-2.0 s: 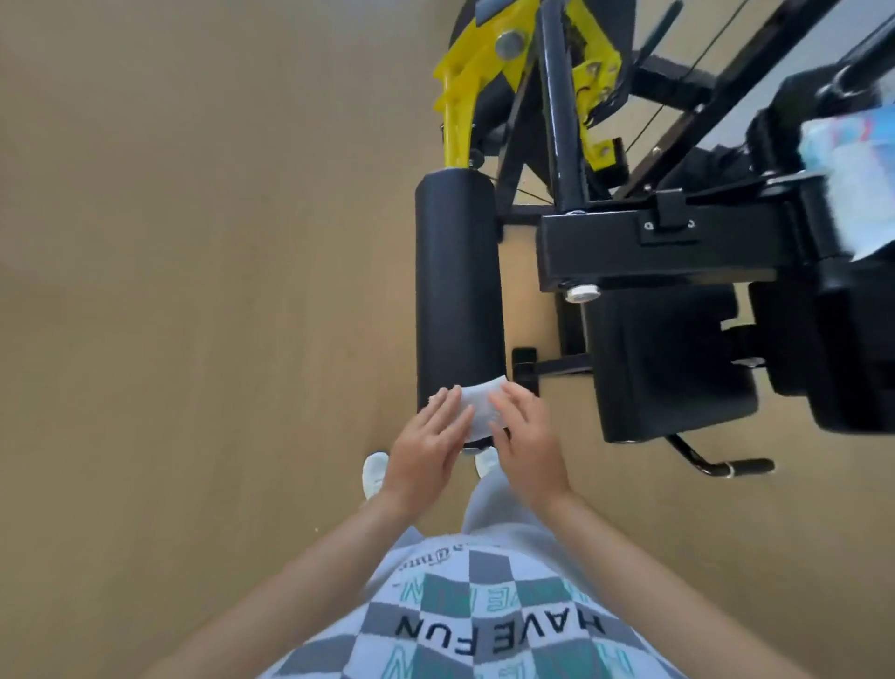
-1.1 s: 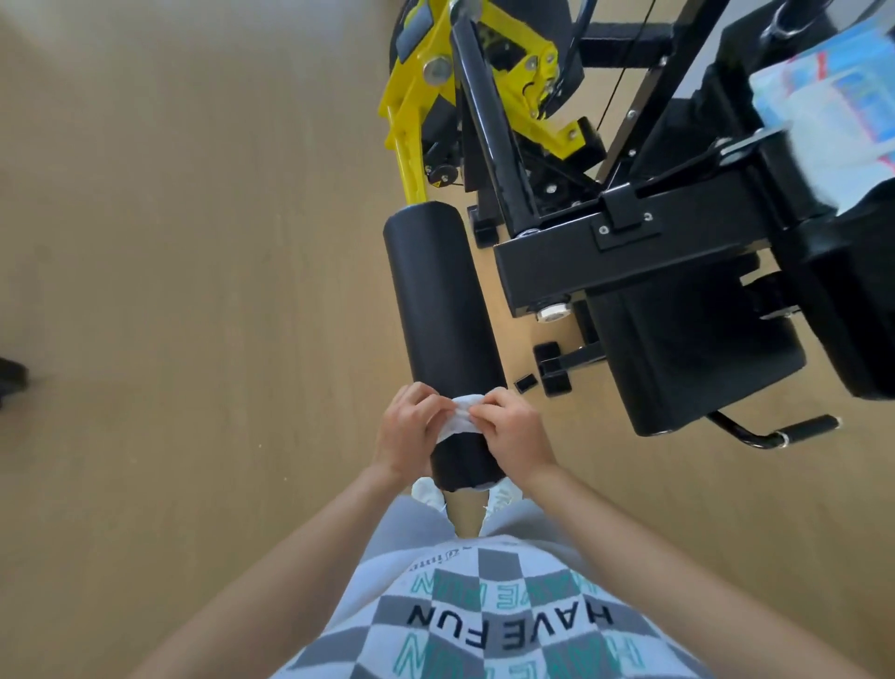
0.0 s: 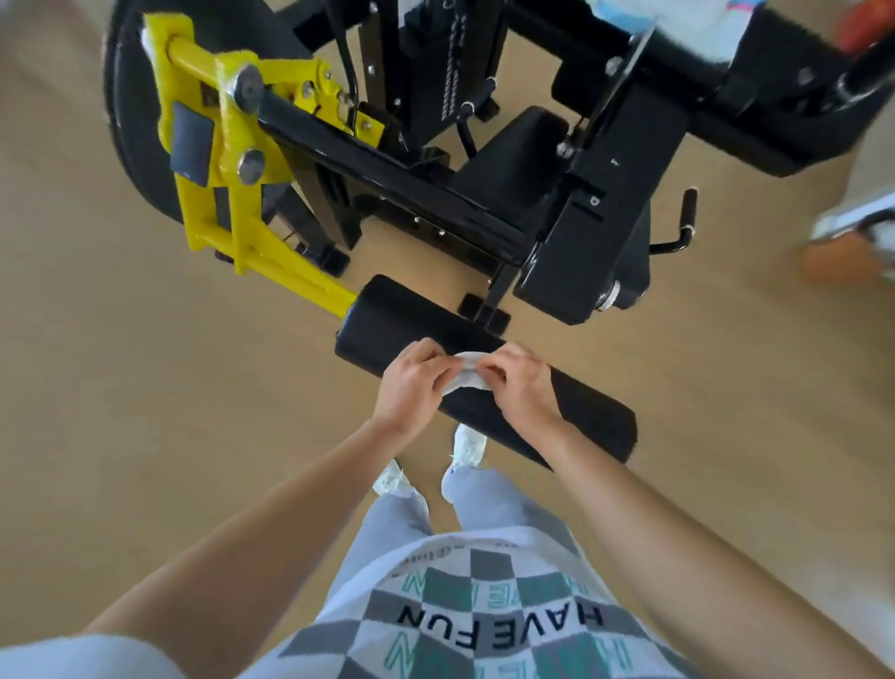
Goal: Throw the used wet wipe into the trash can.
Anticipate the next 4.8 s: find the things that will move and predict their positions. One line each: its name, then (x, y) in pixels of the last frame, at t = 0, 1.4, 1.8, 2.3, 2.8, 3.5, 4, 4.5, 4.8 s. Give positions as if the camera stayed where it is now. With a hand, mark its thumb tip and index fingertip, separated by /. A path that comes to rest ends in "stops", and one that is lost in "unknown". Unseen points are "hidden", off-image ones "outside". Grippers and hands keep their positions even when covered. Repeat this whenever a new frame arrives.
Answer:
white wet wipe: (468, 371) (470, 371) (568, 433) (590, 437) (587, 426) (397, 312) (468, 348) (428, 340) (560, 423)
left hand: (451, 368)/(457, 365) (456, 357)/(463, 355) (556, 419)/(556, 420) (537, 395)/(551, 385) (381, 318)/(366, 282) (343, 328)/(354, 303) (316, 342)/(341, 326) (363, 326)/(366, 294) (364, 325)/(366, 295)
right hand: (482, 374)/(476, 361) (477, 398)/(474, 369) (580, 461)/(575, 431) (581, 458)/(591, 432) (532, 425)/(578, 409) (358, 353)/(377, 309) (428, 368)/(459, 336) (388, 378)/(412, 335) (512, 430)/(553, 412)

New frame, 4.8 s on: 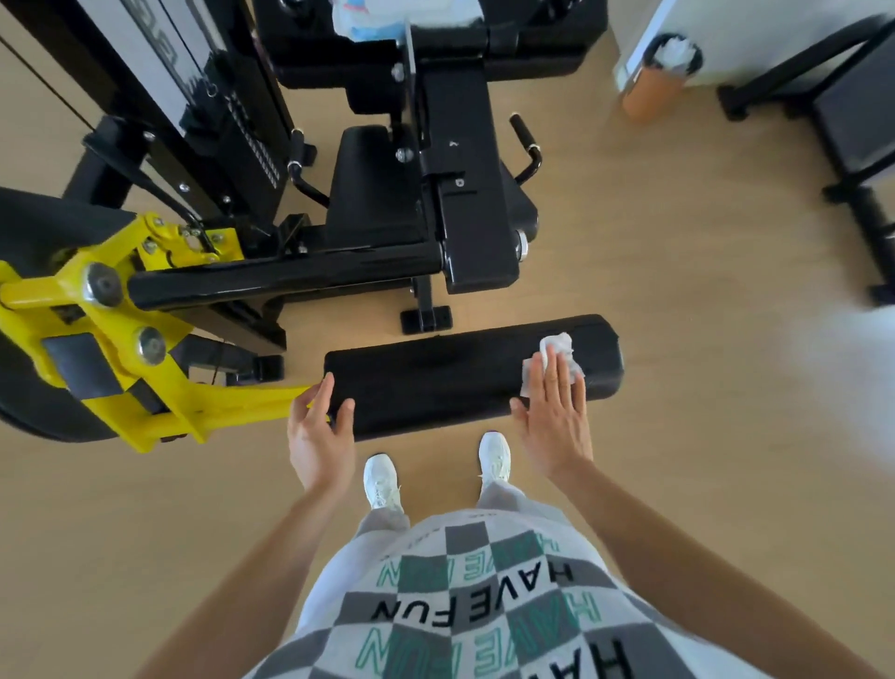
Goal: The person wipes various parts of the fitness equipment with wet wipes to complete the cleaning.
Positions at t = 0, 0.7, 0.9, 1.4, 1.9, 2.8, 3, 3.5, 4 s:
white wet wipe: (552, 363) (443, 354) (384, 360) (433, 343) (472, 339) (556, 340) (603, 333) (483, 353) (509, 348)
left hand: (346, 403)/(329, 377) (346, 398)/(328, 376) (346, 399)/(329, 376) (347, 399)/(328, 378) (398, 373)/(366, 350) (414, 367)/(391, 348) (414, 383)/(389, 360) (407, 401)/(386, 372) (343, 416)/(330, 381)
right hand: (522, 396)/(542, 358) (416, 400)/(420, 358) (370, 408)/(361, 366) (417, 376)/(419, 340) (458, 377)/(450, 348) (533, 376)/(538, 336) (574, 355)/(587, 327) (470, 401)/(469, 355) (484, 392)/(490, 348)

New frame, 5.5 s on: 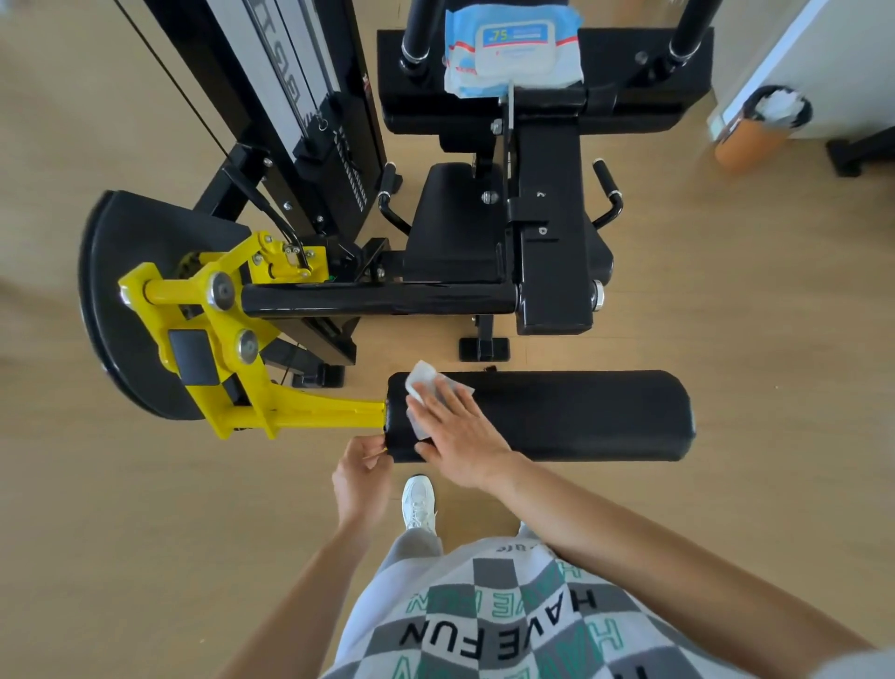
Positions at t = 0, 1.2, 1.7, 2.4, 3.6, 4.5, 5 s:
white wet wipe: (431, 389) (427, 394) (575, 389) (674, 394) (582, 388) (586, 385) (469, 404)
left hand: (381, 459)/(385, 443) (406, 436)/(392, 428) (445, 438)/(424, 400) (453, 427)/(429, 403) (446, 449)/(406, 388) (444, 449)/(407, 391) (426, 461)/(404, 407)
right hand: (417, 441)/(412, 393) (426, 440)/(417, 397) (549, 423)/(559, 391) (644, 422)/(662, 395) (567, 421)/(568, 388) (570, 416)/(578, 382) (463, 456)/(458, 408)

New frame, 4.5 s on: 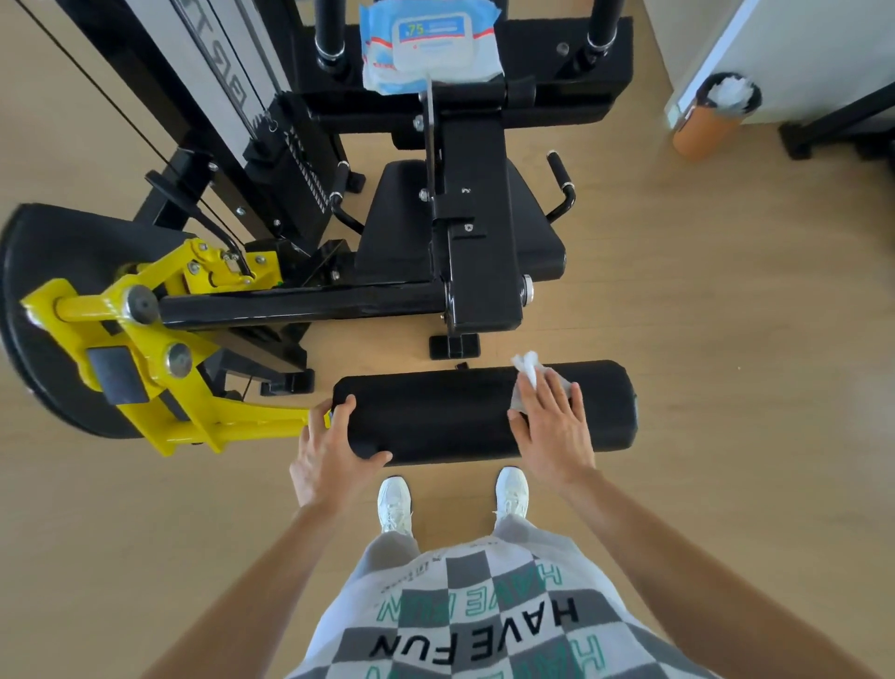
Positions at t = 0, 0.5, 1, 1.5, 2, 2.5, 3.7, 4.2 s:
white wet wipe: (531, 379) (414, 406) (401, 396) (398, 388) (357, 416) (363, 402) (360, 394) (429, 381)
left hand: (390, 453)/(351, 396) (374, 466)/(348, 413) (357, 460)/(332, 408) (348, 459)/(329, 414) (326, 448)/(329, 418) (328, 449)/(332, 418) (338, 451)/(334, 448) (351, 427)/(329, 403)
right hand: (516, 412)/(524, 377) (408, 459)/(403, 411) (393, 440)/(395, 385) (402, 442)/(392, 389) (377, 477)/(341, 436) (373, 453)/(358, 404) (364, 438)/(362, 390) (415, 416)/(426, 379)

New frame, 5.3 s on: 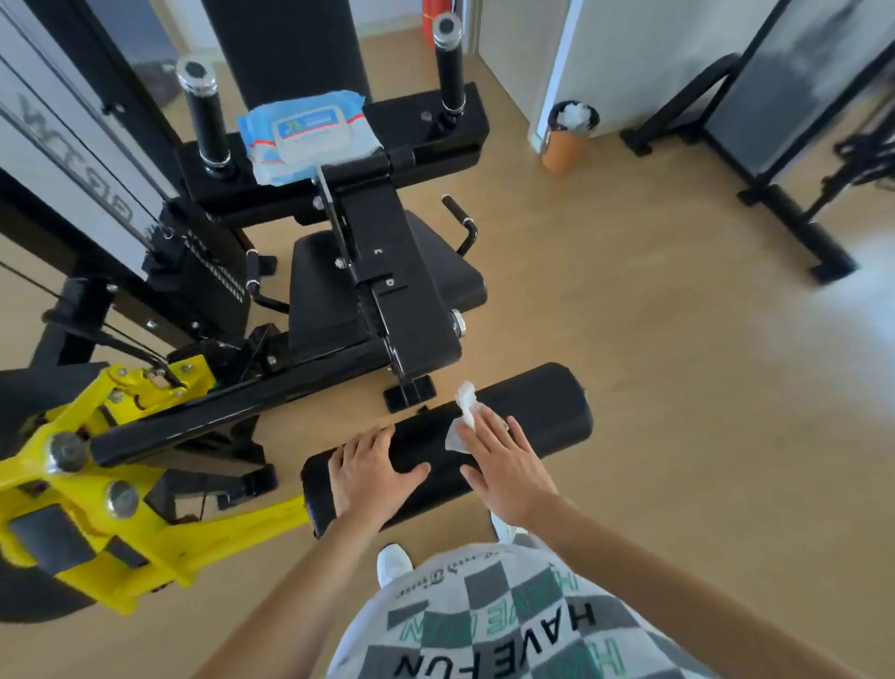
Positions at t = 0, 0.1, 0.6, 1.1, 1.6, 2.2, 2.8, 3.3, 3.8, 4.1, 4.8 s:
white wet wipe: (466, 417) (473, 416) (532, 394) (550, 392) (481, 425) (529, 385) (519, 402) (471, 424) (488, 422) (454, 428) (428, 443)
left hand: (427, 456)/(390, 422) (427, 459)/(390, 422) (418, 447)/(390, 430) (425, 453)/(397, 436) (430, 458)/(394, 437) (422, 480)/(394, 457) (396, 478)/(384, 456) (358, 490)/(326, 461) (350, 521)/(329, 478) (341, 519)/(326, 477) (328, 502)/(312, 465)
right hand: (463, 461)/(460, 419) (478, 459)/(474, 417) (522, 434)/(527, 398) (547, 433)/(550, 393) (484, 478)/(479, 430) (519, 424)/(526, 386) (525, 449)/(521, 406) (470, 477)/(468, 432) (484, 476)/(487, 428) (437, 487)/(452, 437) (422, 499)/(423, 451)

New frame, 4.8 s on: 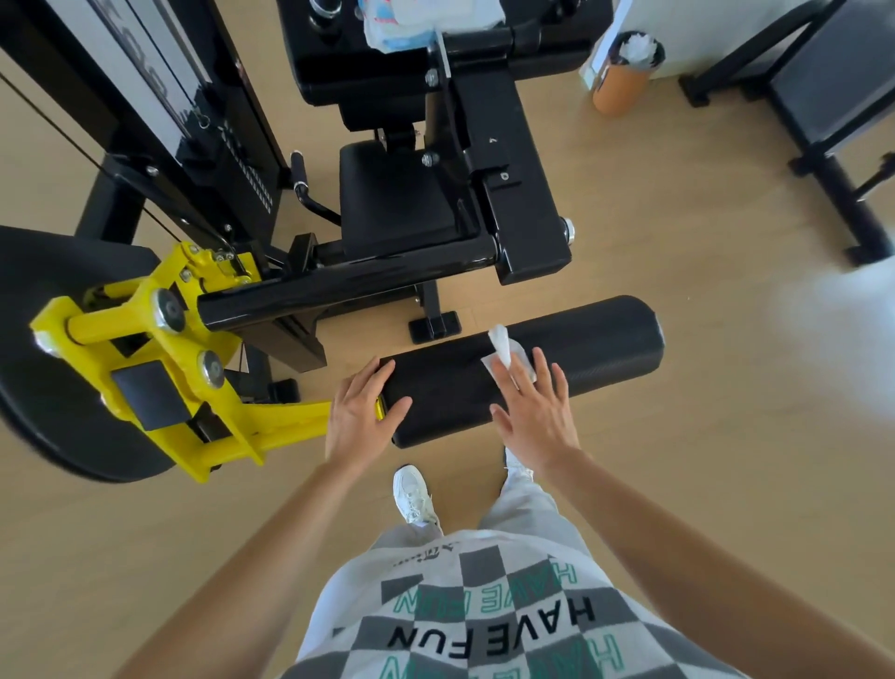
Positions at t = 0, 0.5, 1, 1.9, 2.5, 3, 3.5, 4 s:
white wet wipe: (505, 356) (442, 375) (402, 367) (434, 355) (482, 340) (455, 364) stops
left hand: (404, 399)/(388, 364) (415, 401)/(423, 377) (404, 382)/(399, 364) (455, 378)/(446, 352) (511, 370)/(501, 343) (465, 383)/(456, 366) (459, 378)/(445, 365) (455, 400)/(451, 369)
right hand: (494, 407)/(499, 362) (453, 426)/(428, 395) (519, 371)/(536, 330) (581, 376)/(582, 347) (585, 382)/(591, 333) (598, 387)/(594, 338) stops

